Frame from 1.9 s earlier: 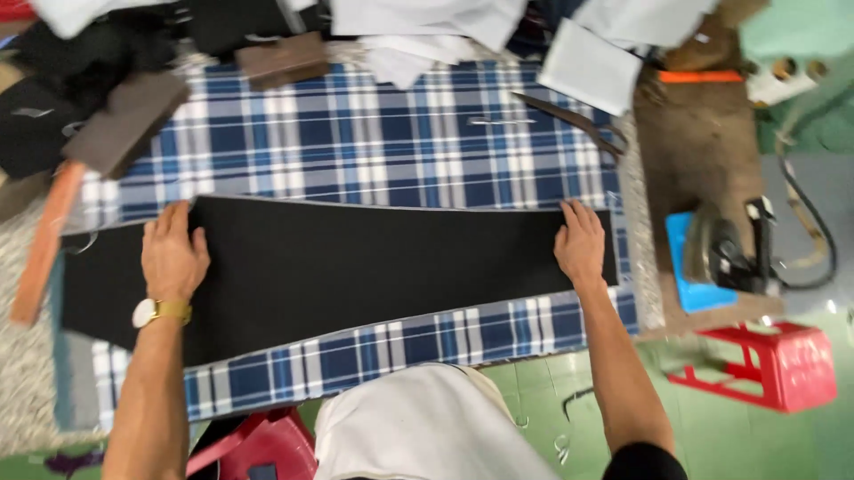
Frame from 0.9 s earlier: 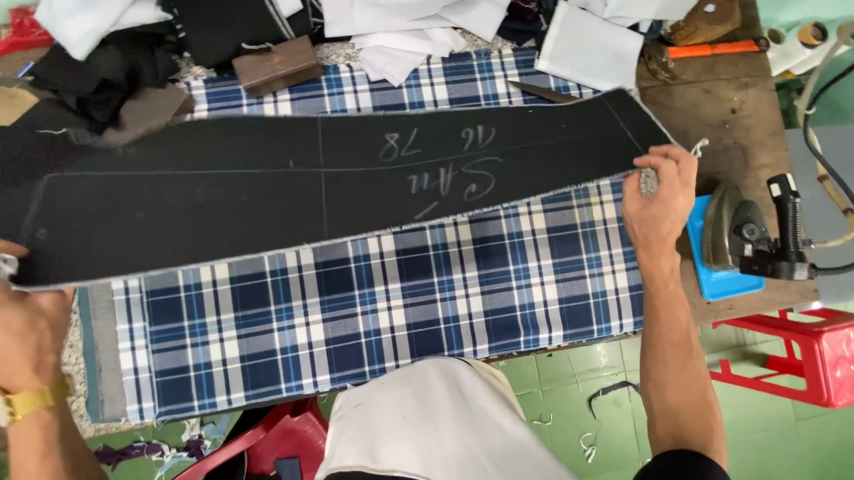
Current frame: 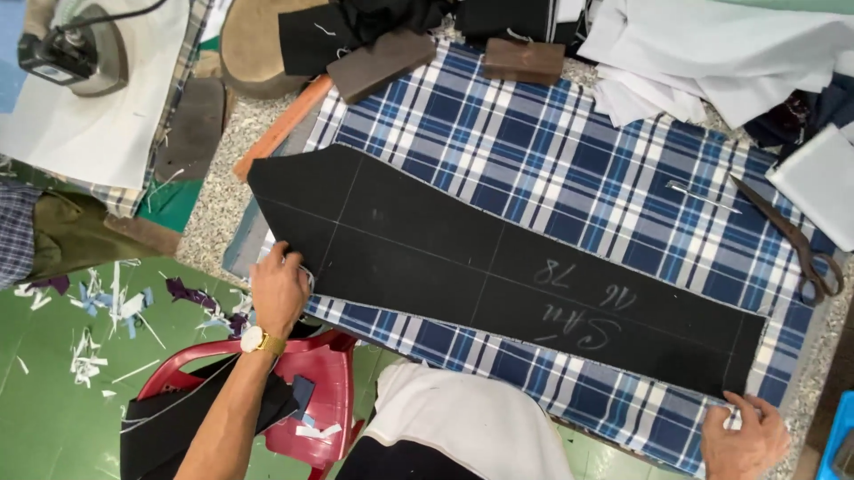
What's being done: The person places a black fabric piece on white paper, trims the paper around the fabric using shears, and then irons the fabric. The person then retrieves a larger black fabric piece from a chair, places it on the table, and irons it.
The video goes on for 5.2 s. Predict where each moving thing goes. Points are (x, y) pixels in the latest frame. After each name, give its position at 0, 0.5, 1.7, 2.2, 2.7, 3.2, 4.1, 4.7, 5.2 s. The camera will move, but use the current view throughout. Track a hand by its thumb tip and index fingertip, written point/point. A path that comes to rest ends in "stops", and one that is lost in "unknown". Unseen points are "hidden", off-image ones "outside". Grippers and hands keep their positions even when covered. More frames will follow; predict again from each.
black trouser-leg fabric panel: (460, 261) (459, 266) (430, 258) (442, 259) stops
steam iron with black handle: outside outside outside outside outside outside (651, 372) (447, 285) (694, 346)
left hand: (298, 269)/(299, 261) (368, 206)/(356, 183) (436, 246)/(428, 217) (477, 269)/(467, 234) (482, 272)/(473, 238) (483, 271)/(474, 238) (467, 268)/(462, 237) (351, 237)/(344, 213) (351, 239)/(345, 214)
right hand: (734, 406)/(728, 397) (571, 309)/(590, 290) (504, 304)/(520, 278) (681, 355)/(724, 346) (780, 356)/(816, 345) outside (636, 344)/(661, 355) (407, 273)/(430, 272) (704, 302)/(710, 323)

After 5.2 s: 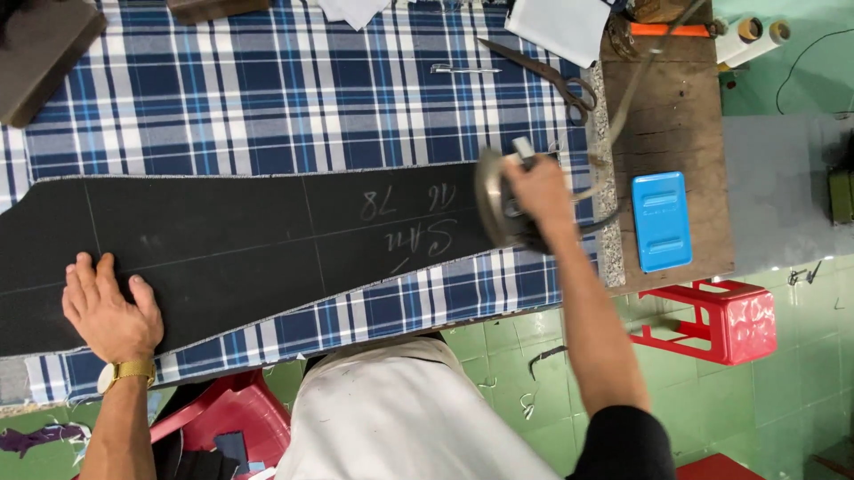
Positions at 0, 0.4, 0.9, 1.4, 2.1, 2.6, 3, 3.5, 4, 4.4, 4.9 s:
steam iron with black handle: (514, 203) (576, 187) (425, 230) (362, 260) (586, 221) (458, 232) (228, 256) (300, 206) (556, 185) (517, 205) (203, 246)
left hand: (135, 278)/(108, 255) (134, 281)/(106, 258) (132, 280)/(104, 259) (131, 278)/(105, 256) (134, 280)/(108, 257) (132, 280)/(102, 260) (115, 284)/(76, 275) (112, 286)/(78, 273) (109, 282)/(79, 271) (112, 286)/(80, 275) (64, 317)/(37, 312)
right hand: (501, 162)/(515, 177) (576, 137)/(592, 165) (385, 222)/(404, 219) (304, 265)/(335, 264) (580, 182)/(597, 198) (423, 224)/(452, 224) (134, 277)/(191, 251) (236, 185)/(284, 193) (545, 139)/(566, 167) (493, 171)/(522, 196) (108, 273)/(182, 248)

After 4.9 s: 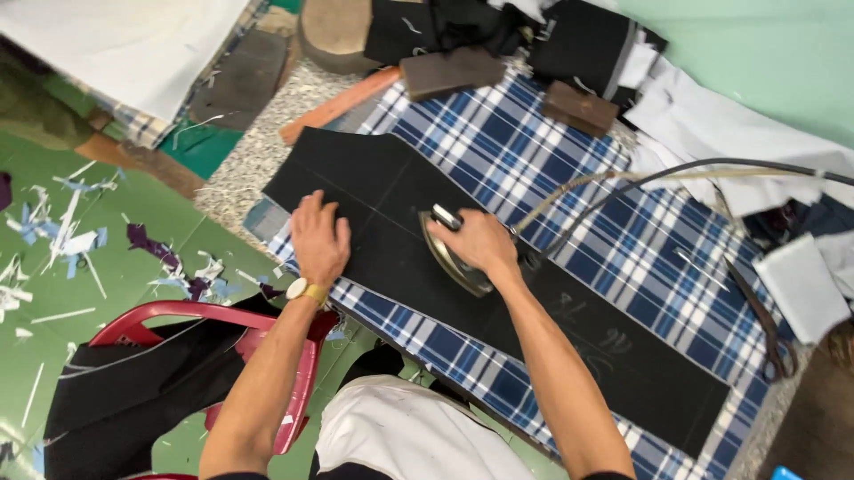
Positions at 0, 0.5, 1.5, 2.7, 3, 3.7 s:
steam iron with black handle: (464, 251) (415, 162) (444, 292) (589, 379) (453, 278) (413, 185)
left hand: (340, 220)/(332, 206) (282, 229)/(278, 210) stops
right hand: (424, 228)/(458, 243) (378, 119)/(410, 141) (403, 276)/(416, 285) (572, 358)/(580, 364) (420, 266)/(447, 270) (378, 144)/(410, 166)

